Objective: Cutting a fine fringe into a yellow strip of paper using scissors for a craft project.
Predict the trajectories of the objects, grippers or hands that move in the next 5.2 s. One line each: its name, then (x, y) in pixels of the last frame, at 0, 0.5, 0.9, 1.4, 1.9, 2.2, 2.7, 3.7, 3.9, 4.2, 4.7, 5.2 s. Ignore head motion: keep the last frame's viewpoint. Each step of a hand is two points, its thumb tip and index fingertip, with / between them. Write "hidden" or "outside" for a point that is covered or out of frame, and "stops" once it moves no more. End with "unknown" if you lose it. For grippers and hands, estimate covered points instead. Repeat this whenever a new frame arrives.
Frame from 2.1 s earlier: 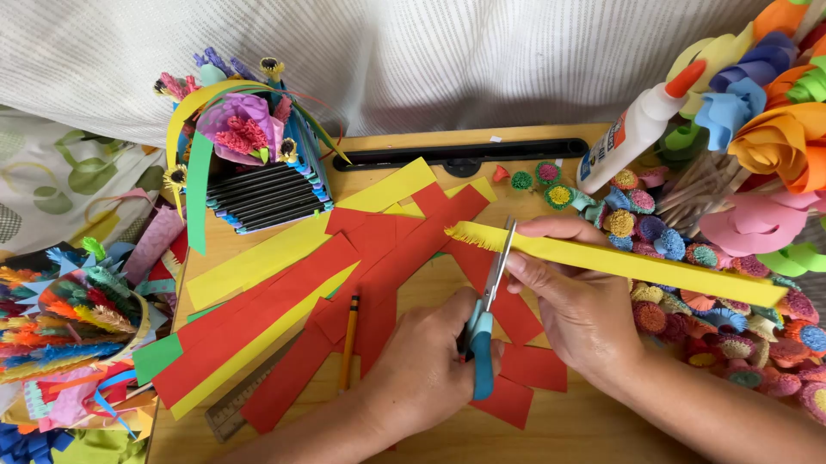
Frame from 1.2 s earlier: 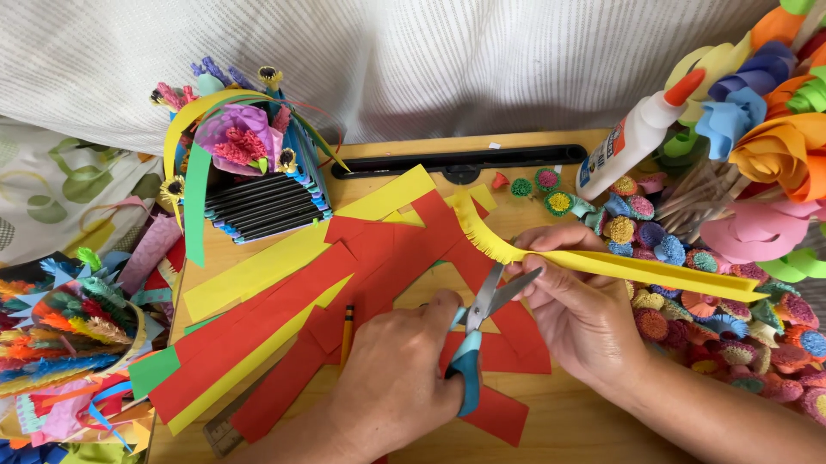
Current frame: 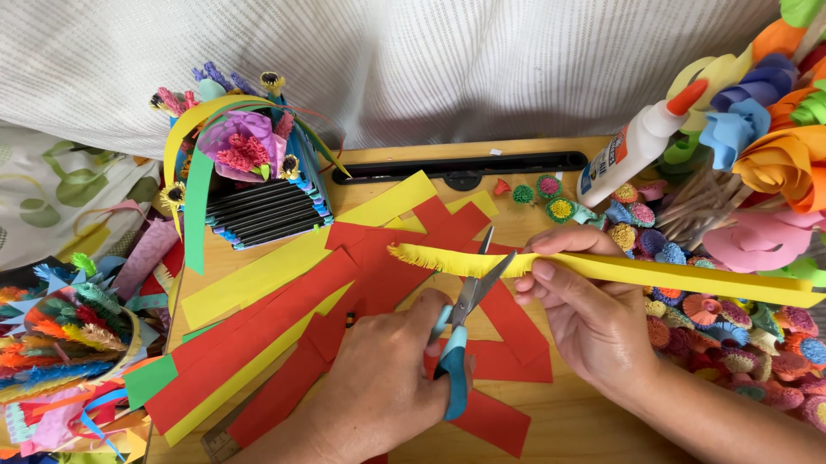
scissors with teal handles: (460, 322) (474, 347) (469, 337) (465, 332) (470, 341) (475, 343) stops
fringed yellow paper strip: (604, 268) (623, 283) (617, 307) (612, 299) (616, 303) (609, 304) (601, 304) (593, 306) (591, 307) (588, 309) (585, 309) (604, 308)
left hand: (442, 366)/(450, 331) (475, 383)/(460, 360) (477, 376)/(455, 353) (474, 376)/(457, 342) (480, 381)/(457, 360) (480, 384)/(464, 357) (475, 386)/(462, 355) (473, 375)/(461, 351) (470, 375)/(464, 347) (475, 376)/(477, 319) (466, 377)/(476, 324) (474, 386)/(462, 350)
right hand: (542, 269)/(542, 251) (538, 279)/(545, 258) (520, 284)/(550, 282) (515, 284)/(518, 280) (531, 279)/(538, 274) (534, 287)/(537, 277) (536, 288)/(535, 277) (526, 296)/(531, 288) (520, 300)/(525, 293) (516, 303)/(522, 291) (515, 303)/(524, 293) (532, 296)/(530, 282)

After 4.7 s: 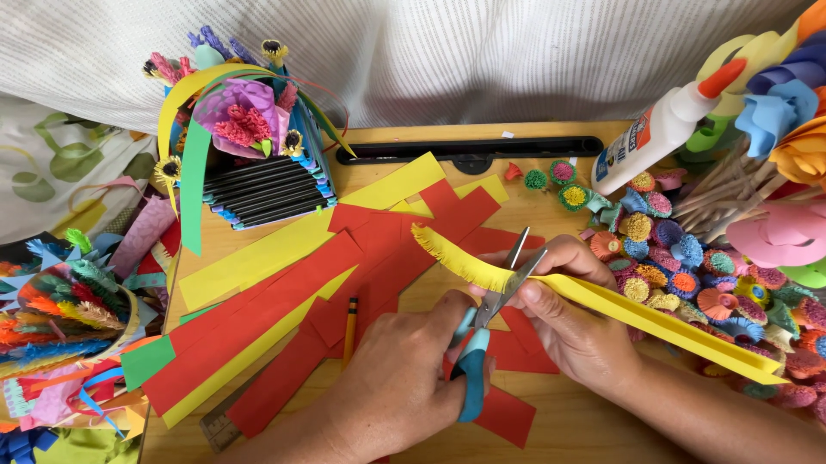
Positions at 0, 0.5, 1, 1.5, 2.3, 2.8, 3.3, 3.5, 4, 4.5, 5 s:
fringed yellow paper strip: (600, 299) (621, 299) (612, 297) (611, 299) (603, 303) (626, 299) (615, 302) (611, 303) (610, 307) stops
left hand: (471, 365)/(483, 311) (480, 374)/(468, 338) (475, 368)/(468, 339) (481, 365)/(474, 327) (482, 360)/(480, 305) (470, 374)/(463, 334) (491, 367)/(471, 335) (490, 365)/(473, 329) (490, 362)/(478, 309) (487, 362)/(478, 319) (483, 359)/(483, 306)
right hand: (526, 291)/(535, 281) (545, 285)/(542, 269) (540, 285)/(538, 277) (536, 290)/(534, 278) (525, 294)/(527, 283) (547, 281)/(544, 270) (540, 288)/(538, 277) (536, 288)/(535, 276) (527, 293)/(528, 280) stops

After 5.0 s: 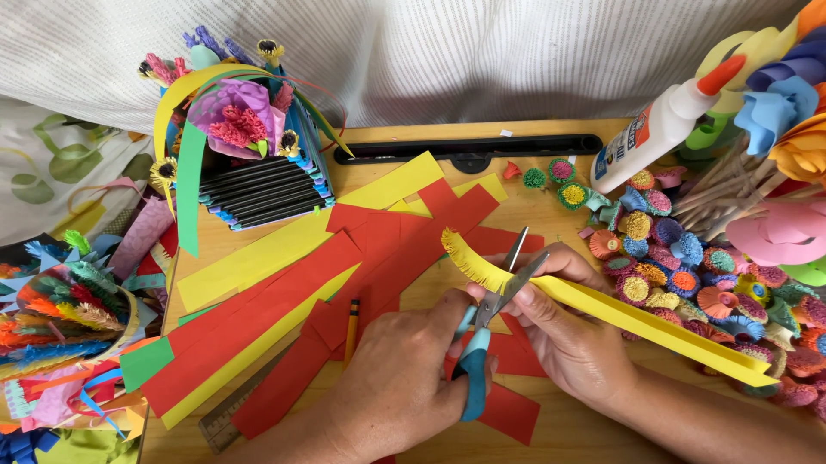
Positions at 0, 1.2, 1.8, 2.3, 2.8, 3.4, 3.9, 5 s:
fringed yellow paper strip: (604, 307) (618, 296) (606, 297) (603, 296) (604, 297) (600, 297) (601, 297) (615, 292)
left hand: (482, 360)/(482, 306) (491, 369)/(474, 333) (491, 362)/(473, 333) (494, 362)/(474, 331) (491, 361)/(471, 328) (487, 356)/(474, 330) (481, 358)/(477, 326) (486, 360)/(478, 336)
right hand: (522, 291)/(522, 286) (539, 278)/(539, 274) (526, 280)/(540, 284) (524, 281)/(539, 281) (520, 283)/(532, 281) (518, 283)/(528, 284) (517, 282)/(521, 281) (533, 272)/(539, 267)

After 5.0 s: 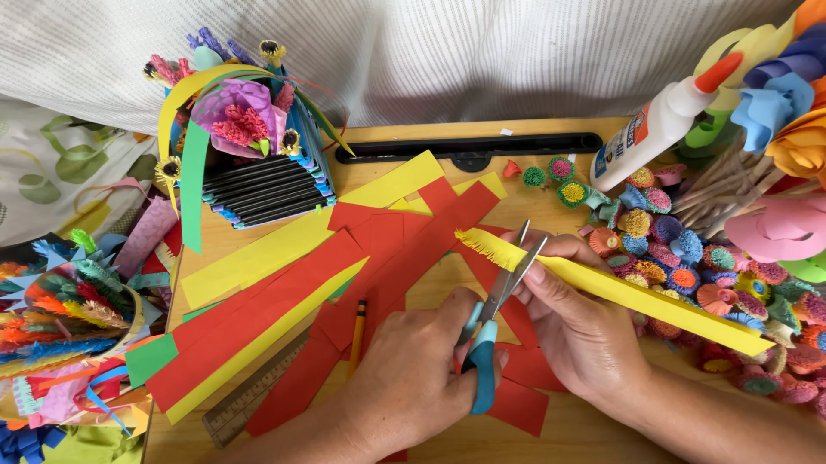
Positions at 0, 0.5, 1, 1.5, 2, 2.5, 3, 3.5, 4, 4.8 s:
fringed yellow paper strip: (613, 289) (620, 293) (622, 293) (616, 290) (615, 288) (613, 287) (609, 286) (611, 283) (608, 278) (599, 269)
left hand: (485, 356)/(477, 333) (492, 352)/(475, 335) (502, 350)/(472, 337) (504, 356)/(476, 342) (492, 364)/(477, 346) (497, 364)/(479, 344) (493, 362)/(478, 345) (498, 359)/(480, 344) (506, 354)/(483, 341) (507, 356)/(482, 342)

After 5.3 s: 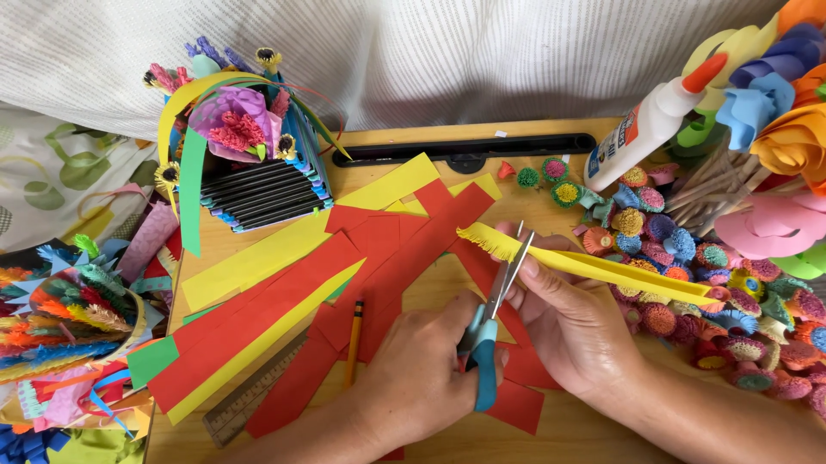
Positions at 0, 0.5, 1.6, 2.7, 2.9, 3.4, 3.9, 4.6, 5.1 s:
fringed yellow paper strip: (587, 266) (585, 262) (581, 260) (575, 260) (576, 259) (571, 258) (574, 256) (612, 257) (610, 273)
left hand: (503, 357)/(479, 338) (505, 352)/(480, 339) (479, 358)/(475, 334) (490, 360)/(481, 337) (490, 361)/(477, 340) (490, 361)/(481, 339) (488, 360)/(479, 339) (498, 352)/(476, 338) (489, 357)/(473, 339)
right hand: (524, 264)/(527, 252) (525, 262)/(526, 247) (528, 260)/(525, 240) (521, 265)/(510, 238) (525, 262)/(515, 235) (526, 265)/(518, 251) (524, 264)/(519, 238) (545, 252)/(550, 237) (526, 256)/(535, 248)

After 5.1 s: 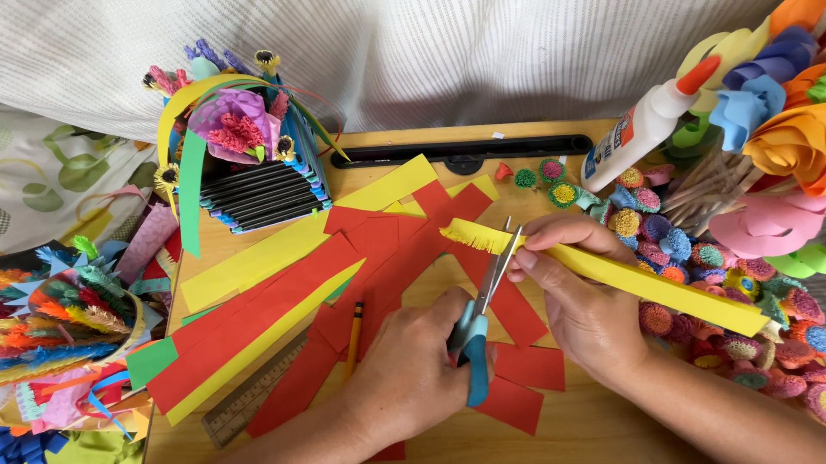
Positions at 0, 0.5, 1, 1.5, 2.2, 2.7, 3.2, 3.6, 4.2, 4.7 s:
right hand: (523, 256)/(532, 247) (517, 264)/(528, 252) (513, 270)/(524, 255) (515, 267)/(528, 254) (518, 267)/(532, 255) (518, 271)/(529, 256) (519, 269)/(531, 256) stops

